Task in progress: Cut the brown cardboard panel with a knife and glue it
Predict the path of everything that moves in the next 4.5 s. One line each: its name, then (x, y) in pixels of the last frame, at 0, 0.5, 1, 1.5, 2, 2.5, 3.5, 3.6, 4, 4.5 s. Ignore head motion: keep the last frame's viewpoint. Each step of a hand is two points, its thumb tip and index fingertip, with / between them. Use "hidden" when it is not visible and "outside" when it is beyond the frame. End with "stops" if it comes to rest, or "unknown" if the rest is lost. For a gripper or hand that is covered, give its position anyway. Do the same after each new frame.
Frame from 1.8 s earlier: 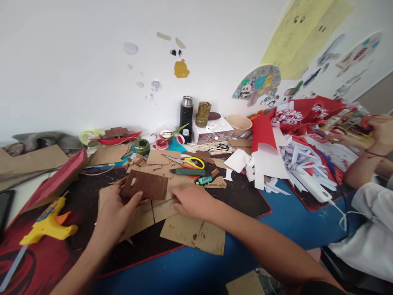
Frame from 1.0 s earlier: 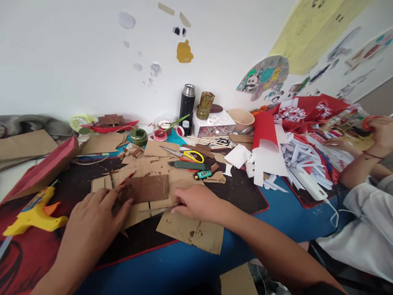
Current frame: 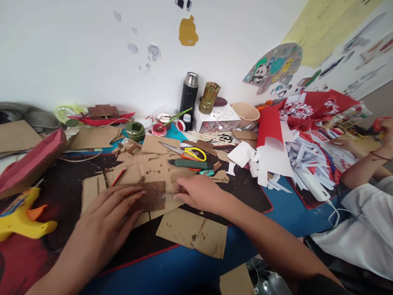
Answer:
left hand: (140, 210)/(149, 192) (148, 215)/(162, 200) (149, 214)/(162, 195) (150, 217)/(164, 197) (149, 217)/(162, 199) (149, 218)/(164, 197) stops
right hand: (174, 197)/(179, 192) (174, 201)/(176, 187) (178, 198)/(179, 187) (178, 199)/(178, 187) (178, 200)/(178, 187) (179, 199)/(179, 187) (180, 198)/(179, 187) (180, 198)/(179, 187) (180, 198)/(180, 187) (181, 191)/(183, 184)

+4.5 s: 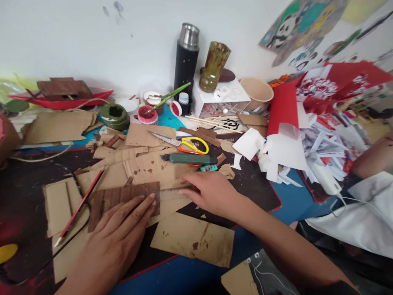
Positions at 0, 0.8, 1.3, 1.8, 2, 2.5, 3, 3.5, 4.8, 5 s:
green utility knife: (187, 159) (189, 157) (176, 195) (176, 190) (176, 191) (174, 190) stops
left hand: (141, 227)/(161, 203) (142, 221)/(161, 202) (143, 219)/(161, 201) (142, 223)/(160, 202) (142, 223)/(160, 202) (143, 224)/(158, 201) stops
right hand: (179, 191)/(181, 182) (188, 163)/(189, 162) (179, 205)/(180, 204) (182, 196)/(175, 186) (182, 196)/(174, 186) (181, 194)/(177, 186) (184, 192)/(178, 187) (187, 192)/(180, 189) (190, 191)/(181, 188) (191, 191)/(181, 188)

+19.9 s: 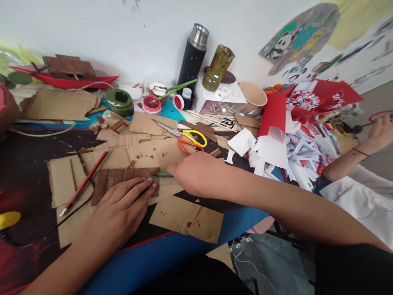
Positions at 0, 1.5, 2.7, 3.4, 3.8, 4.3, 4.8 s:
brown painted cardboard panel: (126, 181) (126, 181) (127, 183) (131, 181) (130, 183) (131, 203) (148, 207)
clear plastic ruler: (157, 181) (157, 181) (160, 189) (158, 186) (156, 186) (155, 187) (159, 185)
green utility knife: (166, 174) (165, 174) (171, 157) (173, 166) stops
left hand: (146, 201)/(160, 184) (146, 201)/(158, 186) (139, 204)/(154, 191) (145, 193)/(146, 167) (142, 192)/(132, 167) (140, 220)/(136, 186) (153, 231)/(152, 199)
right hand: (182, 176)/(177, 178) (179, 176)/(176, 178) (171, 163)/(168, 151) (169, 194)/(172, 179) (171, 194)/(175, 180) (173, 192)/(177, 182) (176, 189)/(179, 181)

